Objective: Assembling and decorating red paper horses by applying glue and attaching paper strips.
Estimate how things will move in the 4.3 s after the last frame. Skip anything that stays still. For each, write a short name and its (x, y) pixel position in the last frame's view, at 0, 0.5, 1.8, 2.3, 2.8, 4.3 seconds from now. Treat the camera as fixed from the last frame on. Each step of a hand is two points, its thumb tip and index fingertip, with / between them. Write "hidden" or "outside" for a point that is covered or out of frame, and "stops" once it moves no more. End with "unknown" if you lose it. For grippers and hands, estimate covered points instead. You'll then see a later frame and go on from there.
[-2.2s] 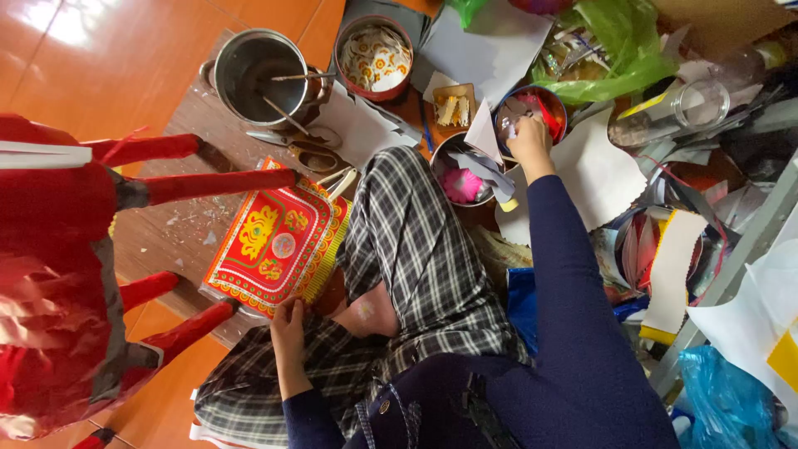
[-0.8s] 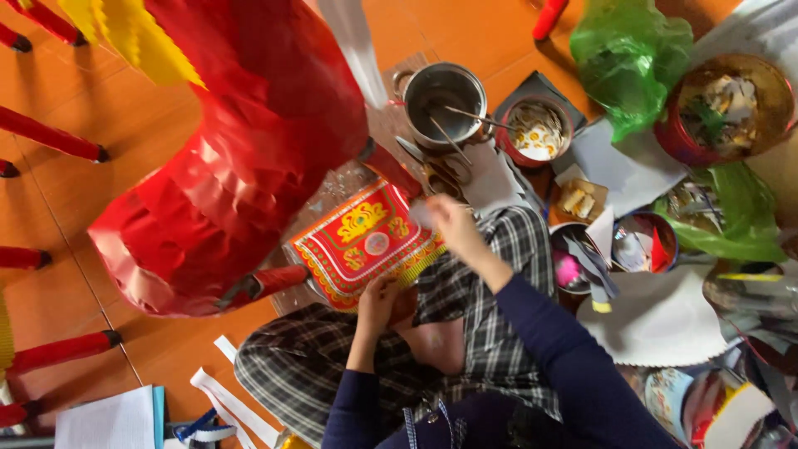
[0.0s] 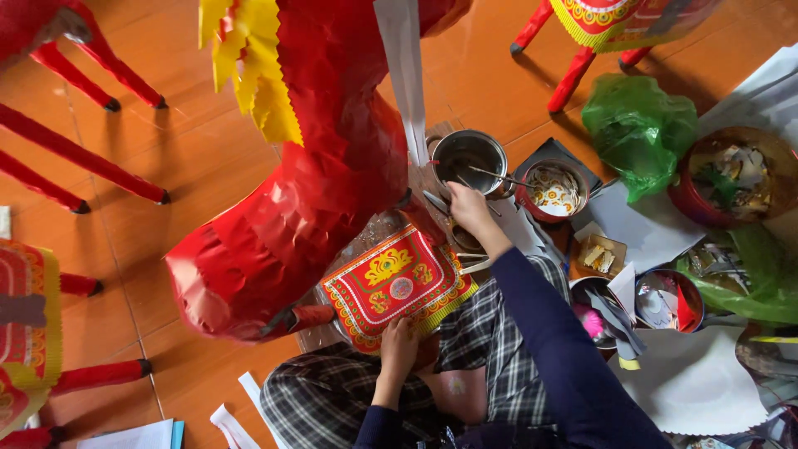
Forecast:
red paper horse with yellow mane: (293, 212) (293, 212) (323, 184) (328, 185) (293, 236) (293, 236)
small patterned paper eye cutout: (445, 283) (439, 300) (373, 8) (381, 33) hidden hidden
wooden glue stick: (443, 178) (479, 202) stops
left hand: (414, 331)/(411, 320) (454, 321)/(446, 300) (346, 6)/outside (337, 6)/outside unknown
right hand: (453, 192)/(447, 182) (448, 301)/(440, 286) (399, 20)/outside (431, 3)/outside (523, 180)/(527, 165) (607, 316)/(613, 310)

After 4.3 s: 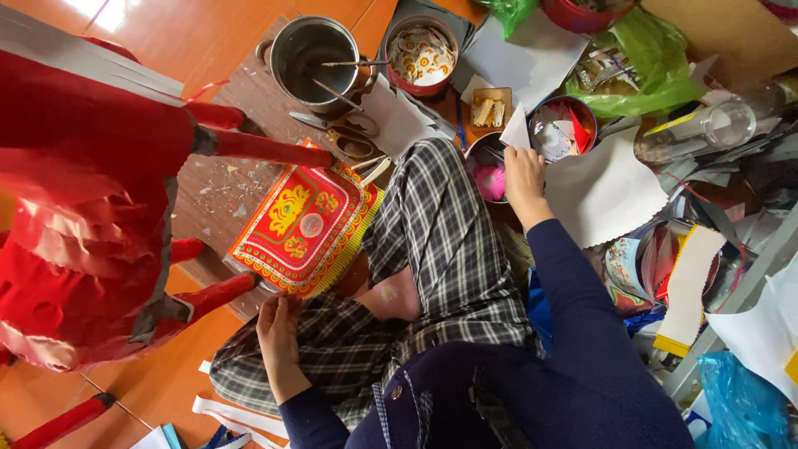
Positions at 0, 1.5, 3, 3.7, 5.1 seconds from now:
red and gold paper saddle panel: (305, 222) (305, 222) (305, 222) (305, 222) (296, 247)
silver paper cutout strip: hidden (164, 411) (158, 240) (216, 257) (219, 435)
left hand: (281, 299)/(283, 293) (322, 268)/(327, 259) (304, 217)/(285, 204) (309, 216)/(281, 200) (282, 274)/(262, 271)
right hand: (506, 163)/(510, 156) (359, 230)/(345, 222) (319, 230)/(319, 219) (345, 255)/(348, 253) (312, 289)/(310, 286)

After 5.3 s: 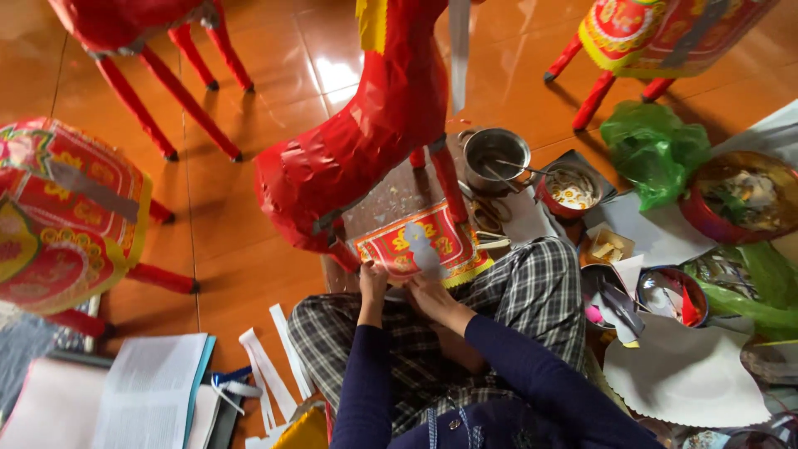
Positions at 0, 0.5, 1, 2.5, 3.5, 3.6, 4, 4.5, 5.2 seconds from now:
red paper horse with yellow mane: (349, 150) (349, 150) (349, 150) (349, 150) (365, 136) (364, 134) (361, 132) (360, 134) (348, 140)
red and gold paper saddle panel: (421, 246) (417, 247) (419, 268) (363, 198) (372, 185) (372, 185) (372, 183) (371, 187) (358, 200)
left hand: (383, 260)/(371, 256) (370, 259)/(359, 257) (352, 241)/(351, 241) (264, 216)/(262, 221) (355, 130)/(318, 109) (351, 130)/(319, 115) (347, 130)/(317, 116) (347, 130)/(317, 115) (276, 221)/(238, 173)
right hand: (407, 285)/(404, 284) (411, 265)/(416, 269) (404, 327)/(405, 330) (423, 132)/(428, 136) (422, 119)/(431, 122) (424, 118)/(432, 122) (403, 120)/(430, 55) (406, 117)/(421, 56) (356, 191)/(343, 176)

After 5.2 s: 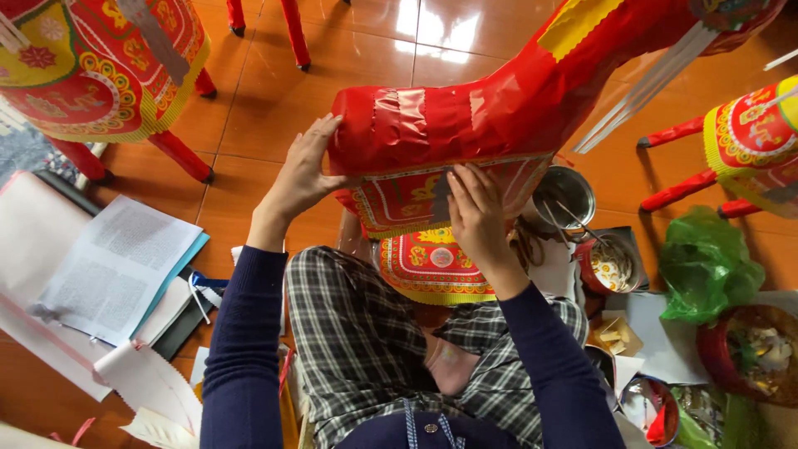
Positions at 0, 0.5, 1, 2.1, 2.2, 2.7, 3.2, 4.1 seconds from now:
red paper horse with yellow mane: (455, 127) (446, 127) (437, 133) stops
red and gold paper saddle panel: (436, 196) (460, 187) (445, 194) stops
wooden glue stick: (556, 222) (556, 222) (556, 222) (556, 222) (556, 222) (545, 210) (532, 234) (443, 295)
red and white paper tail strips: (245, 289) (245, 289) (245, 289) (254, 280) (254, 280) (236, 289) (224, 301) (415, 272)
left hand: (354, 183)/(341, 115) (348, 175)/(337, 116) (238, 185)/(217, 180) (245, 251)/(251, 246) (240, 251)/(244, 246) (225, 265)/(230, 260) (193, 280)/(190, 274) (417, 273)/(424, 251)
right hand: (452, 195)/(448, 174) (399, 191)/(391, 176) (396, 244)/(388, 232) (508, 250)/(508, 246) (533, 235)/(536, 231) (544, 243)/(550, 231) (533, 241)/(525, 241) (473, 333)/(462, 315)

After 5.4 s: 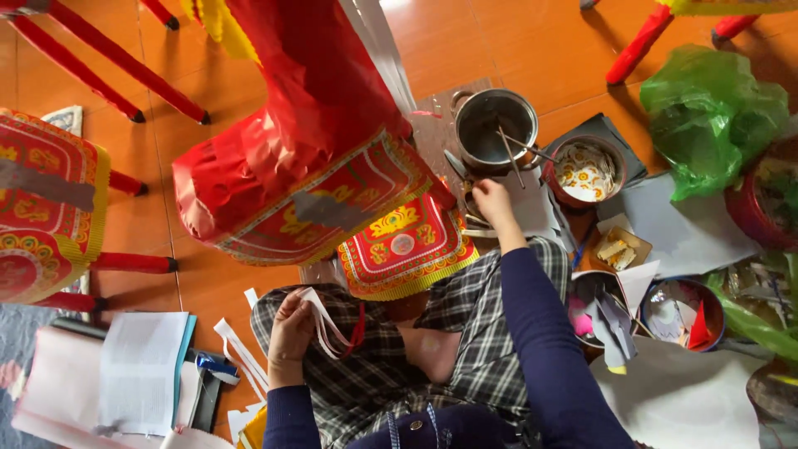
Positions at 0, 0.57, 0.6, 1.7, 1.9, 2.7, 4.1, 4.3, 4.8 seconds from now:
red paper horse with yellow mane: (293, 150) (280, 147) (279, 146) (279, 205) (291, 194) (291, 162) (368, 121) (356, 131) (341, 121)
red and white paper tail strips: (330, 327) (273, 301) (271, 302) (291, 276) (289, 249) (278, 236) hidden hidden hidden
left hand: (307, 303)/(302, 289) (245, 308)/(230, 297) (244, 310)/(229, 299) (263, 244)/(249, 227) (283, 226)/(272, 207) (317, 195)/(280, 168) (349, 255)/(337, 245) (347, 245)/(329, 232) (352, 218)/(336, 207)
right hand: (473, 187)/(473, 182) (371, 262)/(366, 239) (363, 264)/(357, 238) (377, 285)/(380, 264) (391, 285)/(388, 264) (397, 284)/(388, 262) (423, 252)/(427, 242) (456, 199)/(477, 168) (464, 180)/(470, 150)

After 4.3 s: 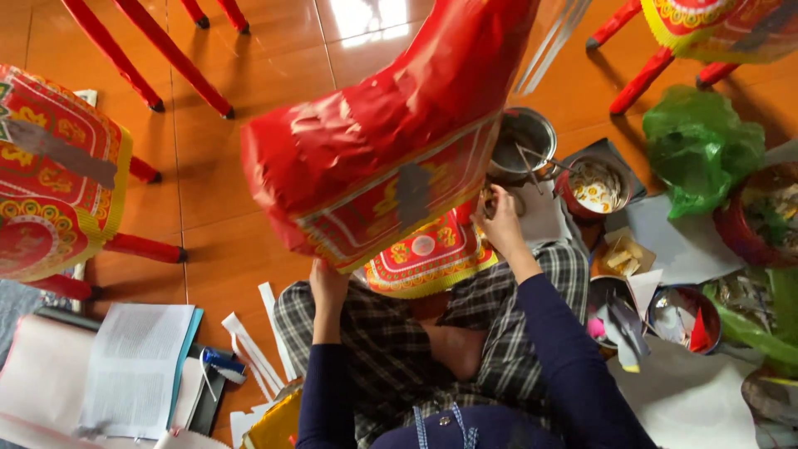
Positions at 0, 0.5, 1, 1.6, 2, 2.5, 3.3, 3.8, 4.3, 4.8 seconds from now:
red paper horse with yellow mane: (380, 143) (360, 135) (337, 137) (356, 125) stops
wooden glue stick: (529, 167) (529, 167) (529, 167) (529, 167) (529, 167) (529, 154) (510, 192) (437, 239) (439, 262) (477, 290)
white-backed ornamental paper cutout: hidden hidden hidden hidden (458, 248) (425, 254) (422, 236) stops
left hand: (352, 259)/(335, 245) (357, 232)/(341, 221) (356, 251)/(339, 257) (414, 274)/(413, 268) (433, 271)/(422, 250) (414, 267)/(414, 264) (410, 242)/(406, 240) (415, 253)/(406, 247) (436, 273)/(421, 252) (412, 255)/(408, 260)
right hand: (466, 219)/(488, 190) (474, 201)/(481, 173) (561, 225)/(569, 219) (587, 211)/(584, 217) (482, 260)/(482, 266) (531, 172)/(532, 158) (514, 212)/(504, 207) (454, 262)/(444, 248) (455, 281)/(446, 271) (481, 307)/(472, 293)

